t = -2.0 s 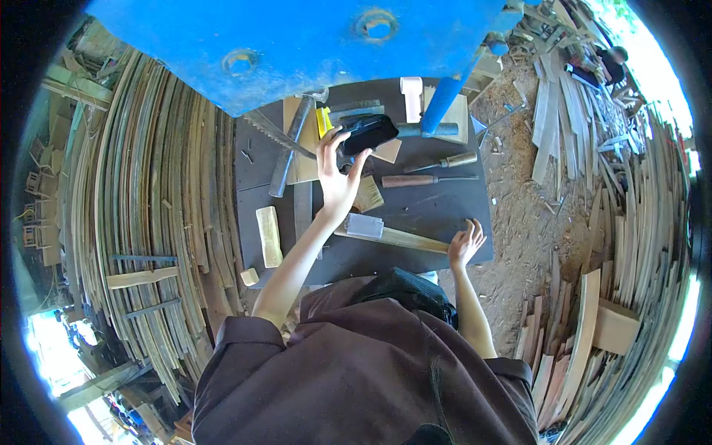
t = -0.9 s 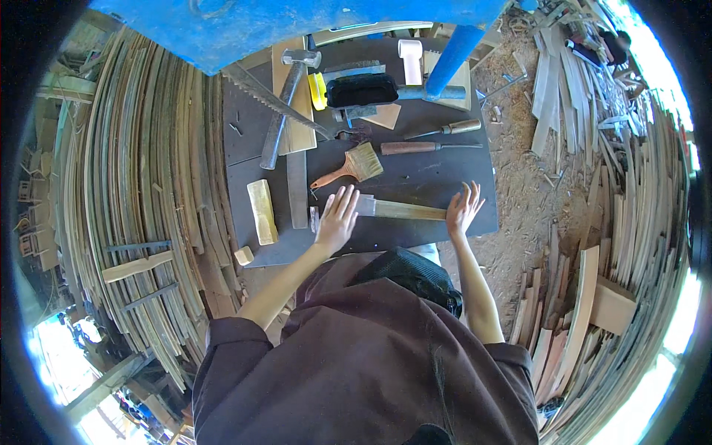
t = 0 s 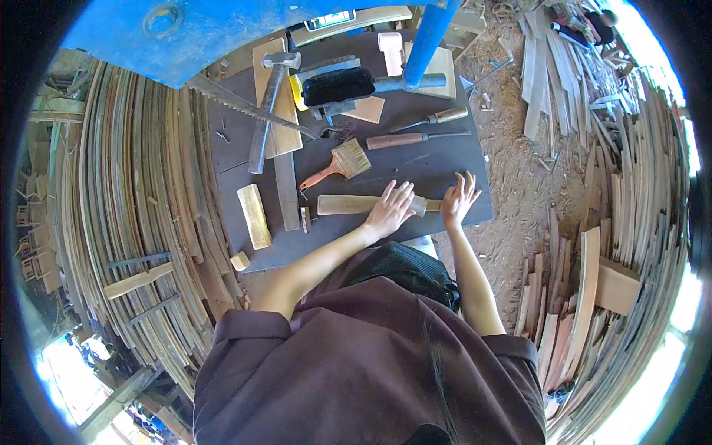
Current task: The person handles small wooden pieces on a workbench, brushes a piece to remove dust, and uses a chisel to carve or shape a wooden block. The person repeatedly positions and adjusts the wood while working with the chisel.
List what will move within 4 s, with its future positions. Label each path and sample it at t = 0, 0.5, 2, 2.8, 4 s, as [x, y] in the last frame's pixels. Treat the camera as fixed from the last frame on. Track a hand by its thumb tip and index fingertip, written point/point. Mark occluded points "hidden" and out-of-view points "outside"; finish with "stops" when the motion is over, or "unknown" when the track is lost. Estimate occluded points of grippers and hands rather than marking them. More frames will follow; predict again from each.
small gray piece of sandpaper: [412, 206] [398, 205] [408, 205] [360, 216] [397, 210]
left hand: [413, 214]/[411, 192] [397, 213]/[394, 191] [407, 213]/[406, 192] [342, 217]/[370, 205] [401, 219]/[403, 191]

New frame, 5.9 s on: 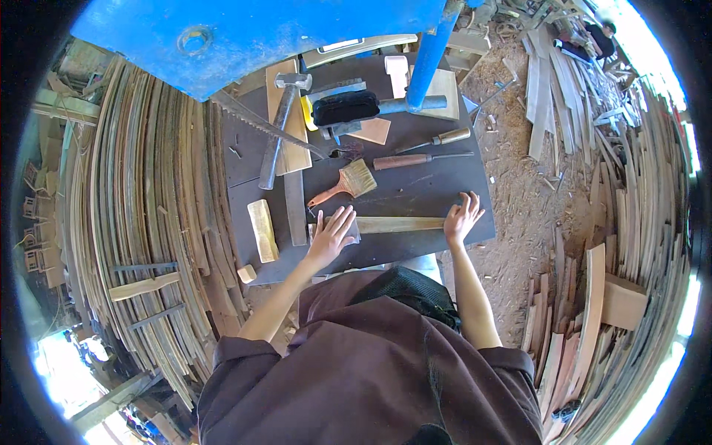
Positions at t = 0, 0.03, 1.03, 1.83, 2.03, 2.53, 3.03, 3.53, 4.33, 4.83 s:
left hand: [355, 241]/[354, 213] [354, 241]/[354, 213] [387, 230]/[384, 207] [426, 226]/[422, 203] [371, 226]/[366, 205] [414, 231]/[409, 204] [429, 227]/[426, 201] [374, 228]/[368, 204] [417, 226]/[414, 202] [354, 245]/[348, 215]
right hand: [458, 207]/[463, 194] [458, 207]/[463, 193] [456, 207]/[462, 193] [448, 208]/[444, 190] stops

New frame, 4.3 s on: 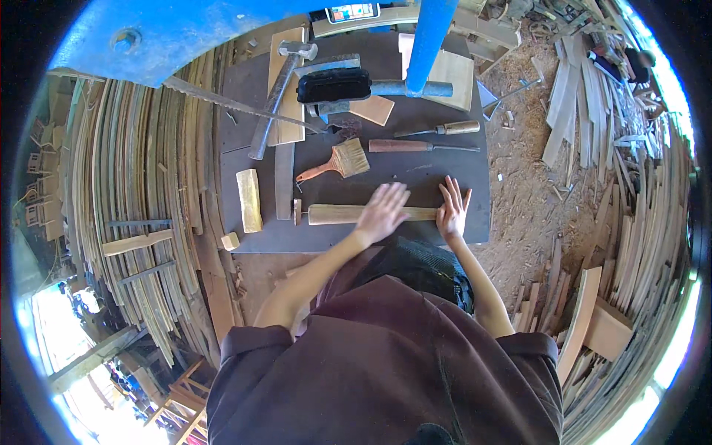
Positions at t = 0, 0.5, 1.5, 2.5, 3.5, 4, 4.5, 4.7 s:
long tapered wooden piece: [373, 214] [373, 213] [378, 189] stops
left hand: [409, 216]/[408, 191] [340, 225]/[338, 195] [351, 183]/[349, 160] [361, 185]/[361, 163] [398, 201]/[402, 176] [396, 195]/[397, 171] [342, 177]/[337, 155] [413, 202]/[415, 177]
right hand: [443, 206]/[442, 184] [443, 207]/[443, 184] [437, 192]/[446, 172] [440, 193]/[447, 174] [440, 193]/[448, 171] [446, 192]/[451, 173] stops

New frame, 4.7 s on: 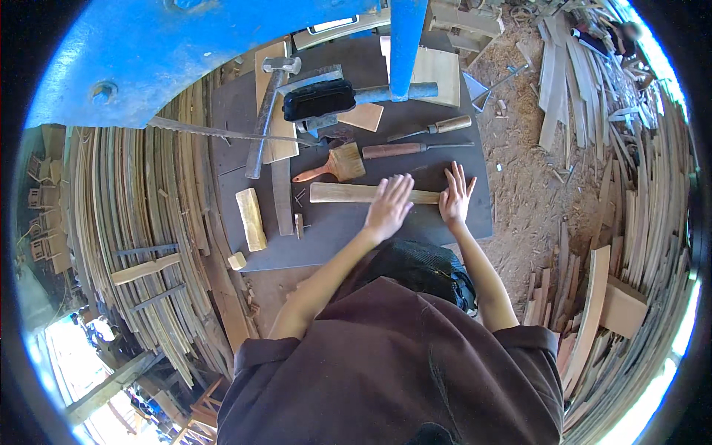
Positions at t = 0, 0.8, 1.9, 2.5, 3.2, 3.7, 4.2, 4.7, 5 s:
long tapered wooden piece: [374, 195] [374, 195] [375, 196] [375, 195] [374, 195] [375, 194] [378, 194] [377, 198] [356, 201]
left hand: [412, 204]/[412, 179] [404, 212]/[409, 187] [336, 195]/[323, 172] [346, 197]/[335, 172] [328, 196]/[324, 175] [411, 212]/[416, 186] [337, 202]/[325, 176] [363, 198]/[351, 174] [373, 191]/[376, 157]
right hand: [445, 190]/[447, 170] [446, 190]/[448, 169] [445, 192]/[448, 171] [445, 191]/[447, 171] [446, 191]/[447, 170] [447, 190]/[448, 169] [442, 208]/[446, 188] [441, 215]/[446, 195] [402, 211]/[408, 185]

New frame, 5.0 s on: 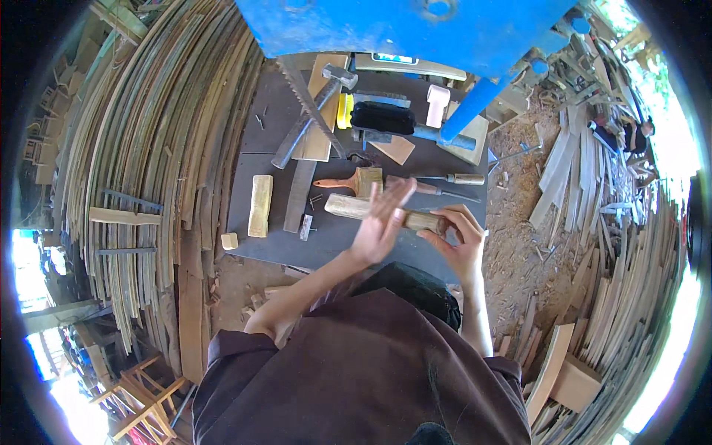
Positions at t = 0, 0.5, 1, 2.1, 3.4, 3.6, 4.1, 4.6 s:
long tapered wooden piece: [384, 215] [381, 214] [382, 215] [371, 214] [399, 218] [390, 218] [399, 220] [399, 220]
left hand: [400, 210]/[410, 183] [408, 217]/[417, 185] [417, 223]/[433, 189] [412, 240]/[416, 192] [390, 213]/[411, 195] [406, 227]/[436, 194] [416, 228]/[435, 198] [417, 230]/[428, 194]
right hand: [422, 233]/[433, 213] [422, 235]/[436, 201] [417, 235]/[428, 199] [414, 230]/[413, 211] [420, 230]/[439, 214] [419, 231]/[436, 211] [438, 230]/[451, 212] [438, 226]/[448, 210]

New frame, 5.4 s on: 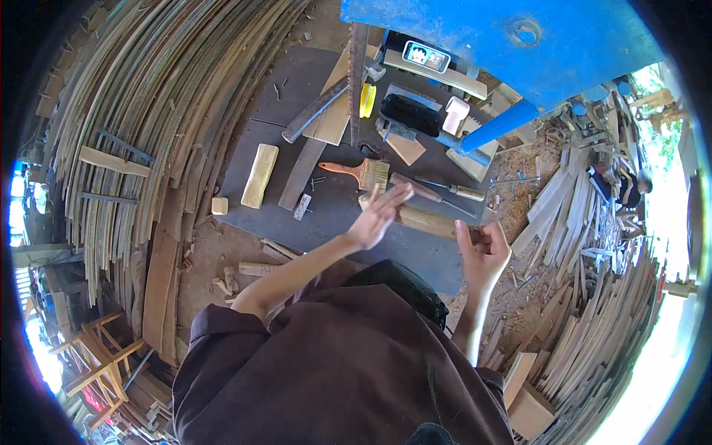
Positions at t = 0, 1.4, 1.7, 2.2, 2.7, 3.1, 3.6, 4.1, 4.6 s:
small gray piece of sandpaper: hidden [421, 202] [411, 205] [362, 200] [336, 190] [326, 196] [325, 200] [319, 189] [319, 191]
left hand: [397, 214]/[411, 189] [409, 231]/[417, 219] [396, 226]/[407, 217] [354, 208]/[357, 201] [326, 195]/[327, 179] [313, 203]/[318, 193] [313, 208]/[319, 200] [306, 200]/[312, 190] [310, 204]/[315, 192]
right hand: [456, 225]/[474, 242] [463, 222]/[475, 231] [468, 224]/[480, 233] [472, 224]/[481, 222] [439, 230]/[454, 218] [435, 224]/[449, 214] [432, 218]/[449, 210] [431, 210]/[443, 190] [437, 209]/[452, 191]

